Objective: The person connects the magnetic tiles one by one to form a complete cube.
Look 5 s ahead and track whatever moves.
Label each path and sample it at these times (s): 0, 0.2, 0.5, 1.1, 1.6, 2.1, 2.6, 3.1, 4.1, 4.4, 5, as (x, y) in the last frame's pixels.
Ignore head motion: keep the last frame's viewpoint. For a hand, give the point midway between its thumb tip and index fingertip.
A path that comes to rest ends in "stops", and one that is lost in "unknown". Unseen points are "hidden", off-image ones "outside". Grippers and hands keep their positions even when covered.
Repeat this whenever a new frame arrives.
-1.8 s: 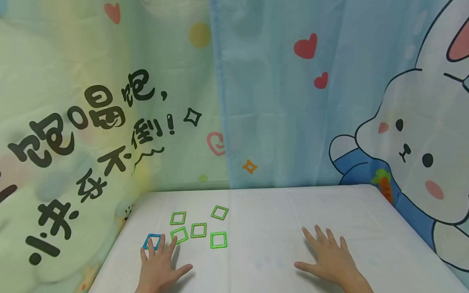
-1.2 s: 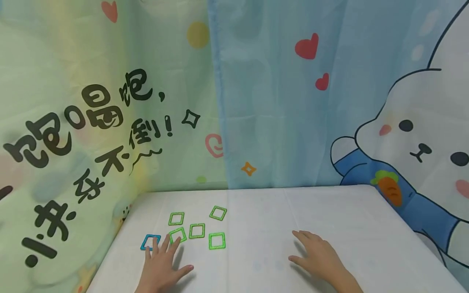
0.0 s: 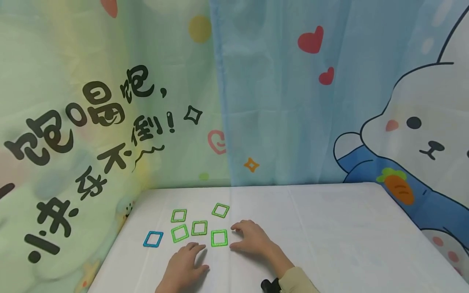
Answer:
bright green square magnetic tile: (219, 238) (219, 238) (219, 238) (219, 238) (223, 236) (244, 238) (258, 243) stops
left hand: (225, 250) (225, 254) (224, 256) (223, 256) (222, 253) (220, 247) (219, 246) (220, 237) (231, 204) (233, 202) (236, 205)
right hand: (247, 231) (244, 231) (240, 232) (238, 231) (241, 230) (260, 233) (274, 236) (277, 238) stops

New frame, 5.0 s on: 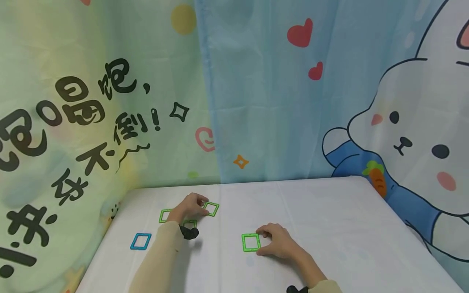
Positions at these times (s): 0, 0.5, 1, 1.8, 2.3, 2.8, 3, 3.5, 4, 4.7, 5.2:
green and red square magnetic tile: (210, 209) (208, 212) (212, 211) (227, 221) (237, 224) (240, 227) (241, 227) (241, 228) (242, 229) (245, 228) (249, 227)
left hand: (227, 202) (224, 202) (225, 201) (238, 212) (246, 216) (249, 219) (250, 219) (251, 220) (251, 220) (252, 225) (249, 232)
right hand: (269, 236) (269, 236) (268, 236) (264, 234) (262, 234) (262, 234) (262, 234) (262, 234) (260, 223) (262, 223) (264, 226)

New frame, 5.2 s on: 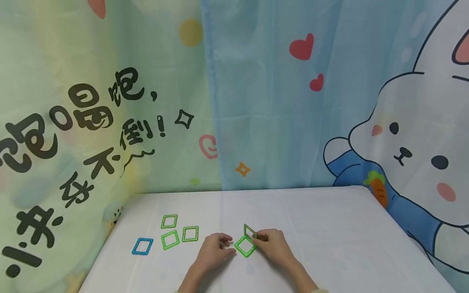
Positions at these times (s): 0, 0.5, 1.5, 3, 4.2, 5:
green and red square magnetic tile: (251, 234) (251, 242) stops
left hand: (250, 239) (252, 245) (254, 244) (253, 243) (202, 233) (206, 233)
right hand: (265, 233) (262, 241) (263, 244) (263, 241) stops

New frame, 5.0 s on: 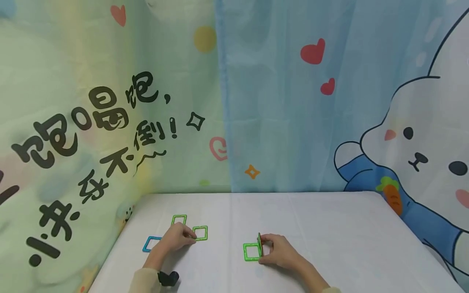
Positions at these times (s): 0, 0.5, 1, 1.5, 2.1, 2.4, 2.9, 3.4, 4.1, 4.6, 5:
green and red square magnetic tile: (200, 233) (206, 230) (210, 224) (213, 228) (219, 227) (228, 228) (240, 234) (247, 237) stops
left hand: (215, 235) (219, 226) (223, 219) (226, 219) (231, 219) (239, 220) (251, 227) (258, 229) (261, 232) (260, 238) (259, 240)

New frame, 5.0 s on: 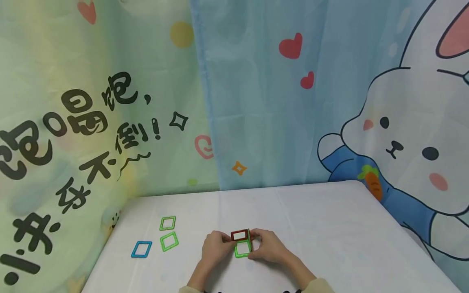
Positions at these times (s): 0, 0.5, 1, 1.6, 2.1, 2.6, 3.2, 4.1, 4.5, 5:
green and red square magnetic tile: (250, 241) (251, 241) (249, 241) (248, 242) (245, 246) (242, 248) (239, 247) stops
left hand: (249, 236) (251, 237) (250, 232) (251, 230) (251, 231) (248, 239) (246, 237) (247, 242) stops

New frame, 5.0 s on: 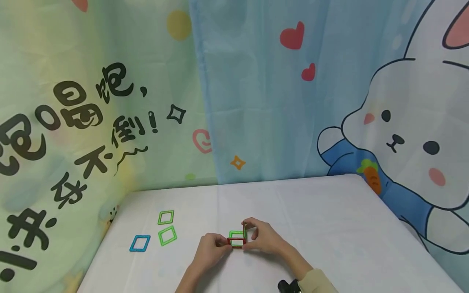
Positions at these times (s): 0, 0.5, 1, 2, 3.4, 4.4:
bright green square magnetic tile: (167, 236) (167, 236) (167, 236) (170, 235) (189, 233) (224, 230)
left hand: (246, 239) (247, 239) (214, 235) (192, 234) (205, 223) (236, 220)

